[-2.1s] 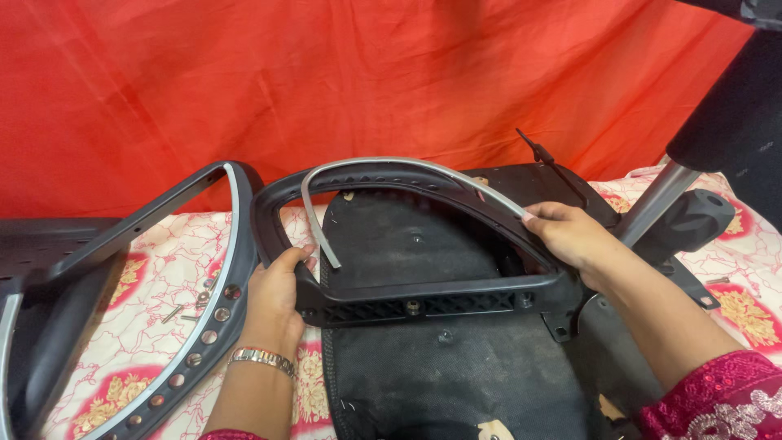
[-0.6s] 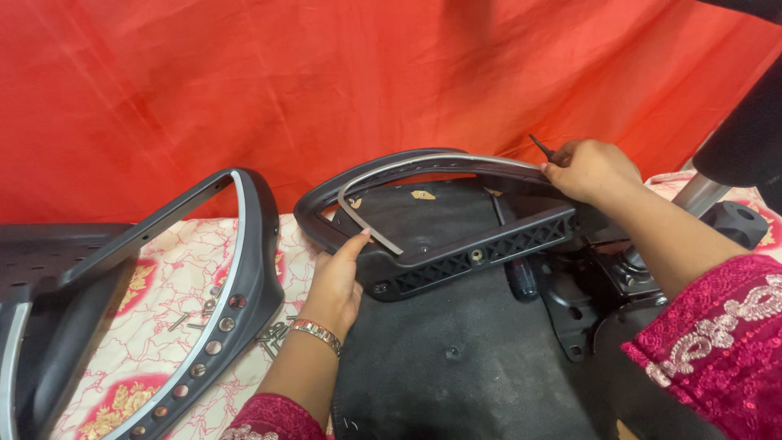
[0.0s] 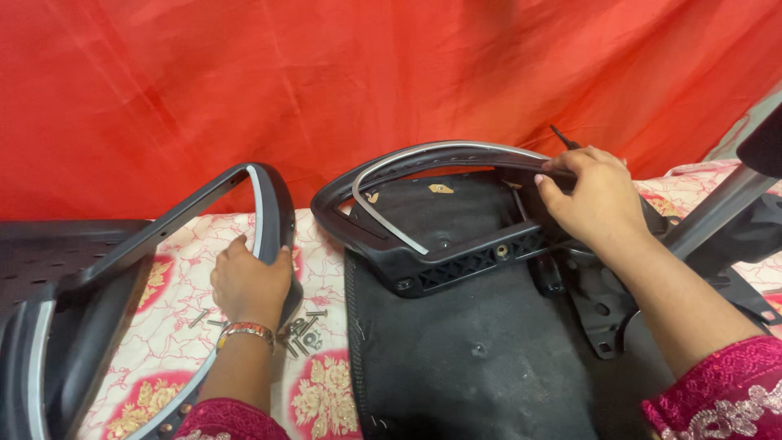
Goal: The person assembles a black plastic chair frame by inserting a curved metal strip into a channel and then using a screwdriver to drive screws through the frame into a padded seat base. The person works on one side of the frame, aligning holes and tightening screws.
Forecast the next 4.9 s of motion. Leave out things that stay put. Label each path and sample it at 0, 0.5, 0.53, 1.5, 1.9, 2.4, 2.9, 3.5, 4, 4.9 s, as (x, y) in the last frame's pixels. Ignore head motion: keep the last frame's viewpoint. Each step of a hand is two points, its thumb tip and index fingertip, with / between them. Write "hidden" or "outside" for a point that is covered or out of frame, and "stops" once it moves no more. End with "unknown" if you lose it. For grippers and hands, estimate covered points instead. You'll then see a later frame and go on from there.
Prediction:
black armrest with loose silver strip: (447, 156) (444, 161) (444, 161) (444, 161) (444, 161) (444, 161) (444, 159) (425, 157) (409, 160) (220, 224)
black armrest with fitted silver trim: (250, 318) (256, 307) (259, 304) (298, 307) (345, 293) (397, 250) (401, 230) (398, 222) (407, 218) (401, 222)
left hand: (285, 247)/(239, 238) (293, 271)/(261, 268) (294, 270)/(261, 266) (460, 288)/(434, 240) (497, 282)/(459, 247) (289, 225)/(309, 219) (387, 228)/(374, 211) (410, 270)/(408, 222) (411, 303)/(411, 261) (303, 356)/(272, 336)
right hand: (543, 179)/(551, 168) (453, 224)/(462, 225) (452, 224)/(461, 225) (506, 156)/(493, 162) (584, 163)/(557, 165) (659, 174)/(618, 175) (678, 171)/(652, 181) (682, 168)/(636, 171) (701, 165)/(647, 164) (685, 171)/(629, 170)

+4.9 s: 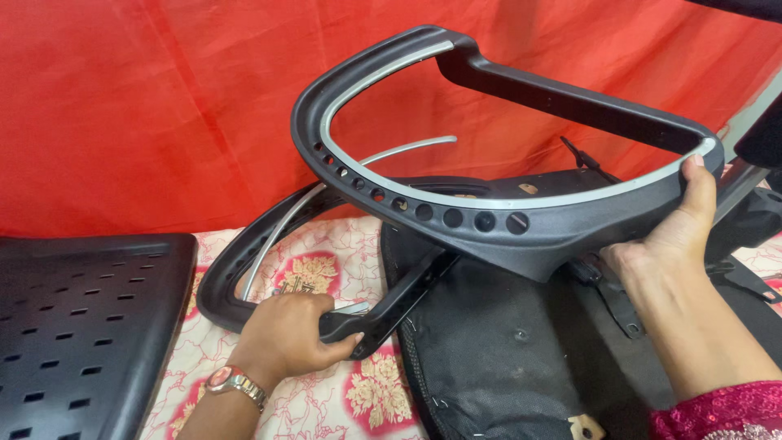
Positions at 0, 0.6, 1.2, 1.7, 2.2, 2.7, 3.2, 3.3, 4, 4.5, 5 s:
black armrest with loose silver strip: (275, 222) (213, 279) (205, 283) stops
black armrest with fitted silver trim: (437, 215) (429, 226) (436, 242) (433, 249) (421, 273) (417, 270) (412, 250) (412, 236) (447, 195) stops
left hand: (355, 342)/(322, 326) (332, 331)/(300, 335) (333, 340)/(299, 346) (338, 345)/(305, 349) (336, 277)/(321, 282) (357, 251)/(358, 244) (330, 236)/(324, 215) (316, 224)/(321, 209) (250, 174)/(319, 152) (333, 210)/(338, 219) (328, 253)/(333, 255)
right hand: (695, 156)/(641, 161) (683, 168)/(632, 169) (696, 199)/(657, 208) (682, 202)/(632, 200) (651, 229)/(621, 229) (692, 202)/(625, 195) (654, 167)/(573, 205) (637, 184)/(575, 190) (614, 242)/(566, 222) (591, 294)/(566, 240) (571, 280)/(571, 280)

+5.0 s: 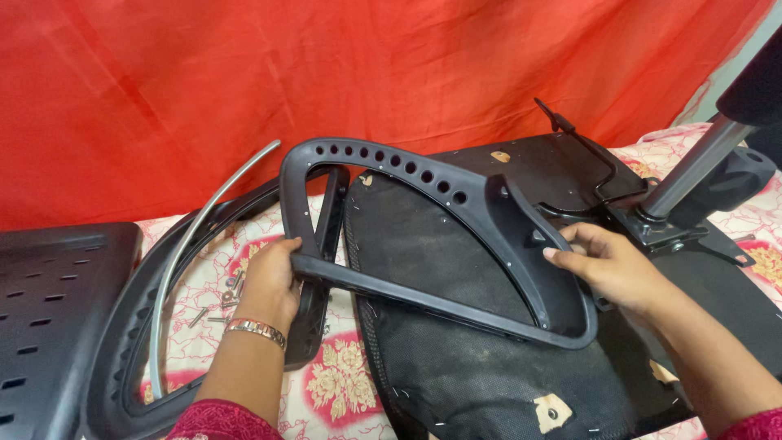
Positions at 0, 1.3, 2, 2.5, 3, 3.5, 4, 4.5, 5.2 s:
black-handled screwdriver: hidden (604, 124) (524, 137) (490, 141) (479, 124) (458, 129) (454, 121) (464, 123) (461, 121)
left hand: (296, 237)/(301, 238) (396, 244)/(376, 265) (456, 205)/(450, 217) (431, 181)/(444, 193) stops
right hand: (551, 256)/(551, 255) (587, 129)/(628, 97) (508, 141)/(532, 119) (461, 159)/(497, 120) (469, 156)/(478, 124) (440, 152)/(453, 136) (441, 151)/(449, 135) (449, 159)/(454, 134) (456, 156)/(446, 125)

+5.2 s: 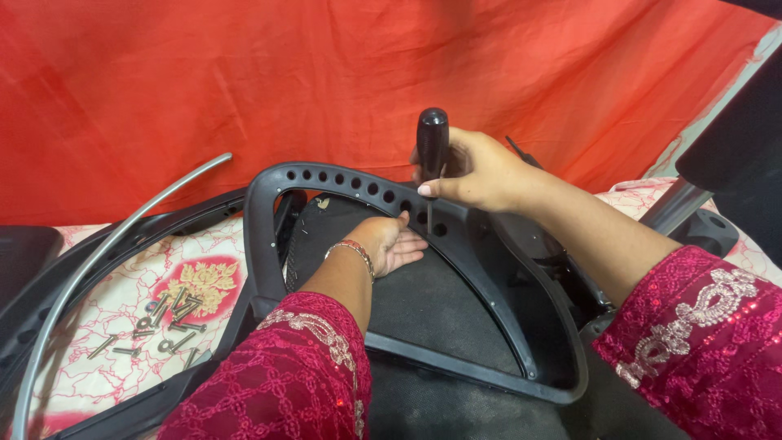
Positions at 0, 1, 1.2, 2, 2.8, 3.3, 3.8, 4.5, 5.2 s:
black-handled screwdriver: (431, 159) (476, 170) (472, 175) (467, 185) (445, 162) (445, 170) (434, 162) (440, 164) (445, 155)
right hand: (424, 194)/(417, 162) (445, 191)/(475, 160) (451, 200)/(466, 170) (447, 211)/(447, 188) (430, 196)/(441, 171) (424, 205)/(436, 178) (427, 197)/(431, 168) (416, 197)/(424, 176) (430, 185)/(431, 145)

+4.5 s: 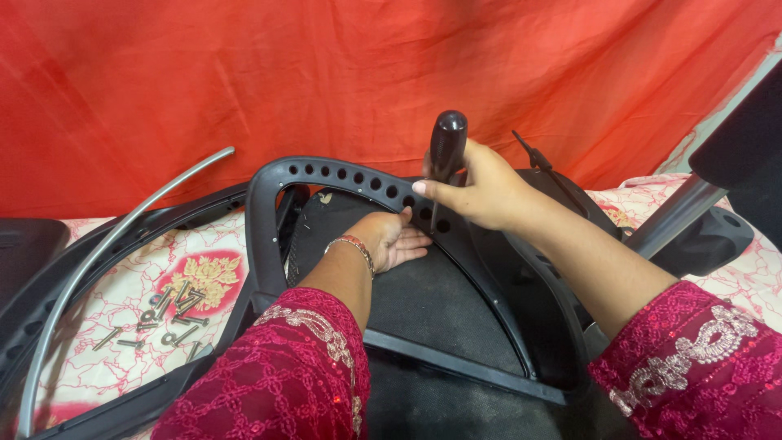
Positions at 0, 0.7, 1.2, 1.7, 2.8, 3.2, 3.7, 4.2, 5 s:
black armrest with loose silver strip: (55, 281) (55, 281) (55, 281) (55, 281) (55, 281) (55, 281) (43, 315) (40, 316) (28, 298)
black armrest with fitted silver trim: (400, 197) (399, 196) (399, 196) (398, 199) (408, 210) stops
black-handled screwdriver: (445, 159) (450, 149) (472, 151) (536, 154) (525, 260) (526, 275) stops
left hand: (407, 209)/(419, 225) (407, 209)/(418, 226) (405, 210)/(414, 226) (413, 200)/(417, 230) (241, 299)/(241, 310) (248, 300)/(242, 338) (262, 340)/(234, 349) (252, 339)/(220, 345) (229, 346)/(194, 343)
right hand: (420, 192)/(429, 171) (434, 180)/(436, 139) (449, 171)/(460, 131) (508, 154)/(534, 134) (505, 254)/(517, 246) (509, 268)/(522, 260) stops

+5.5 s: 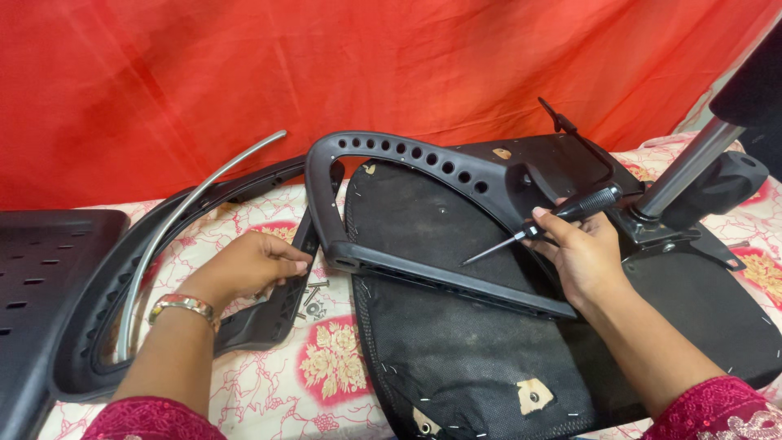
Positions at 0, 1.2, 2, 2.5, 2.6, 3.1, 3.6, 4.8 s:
black armrest with fitted silver trim: (440, 164) (440, 164) (433, 169) (436, 171) (436, 172) (420, 171) (419, 172) (411, 172)
black-handled screwdriver: (555, 219) (556, 217) (559, 218) (564, 216) (565, 214) (538, 173) (472, 126) (414, 131)
left hand: (299, 269)/(303, 270) (321, 273)/(313, 274) (339, 260)/(330, 245) (341, 241)/(321, 252) (341, 243)/(306, 244) (381, 178)/(377, 191) (381, 163)/(387, 173) (380, 167)/(393, 176)
right hand: (541, 211)/(552, 205) (541, 210)/(553, 203) (549, 208)/(561, 200) (556, 205)/(564, 203) (555, 206)/(563, 203) (528, 164)/(545, 161) (450, 128)/(473, 116) (387, 145)/(415, 134)

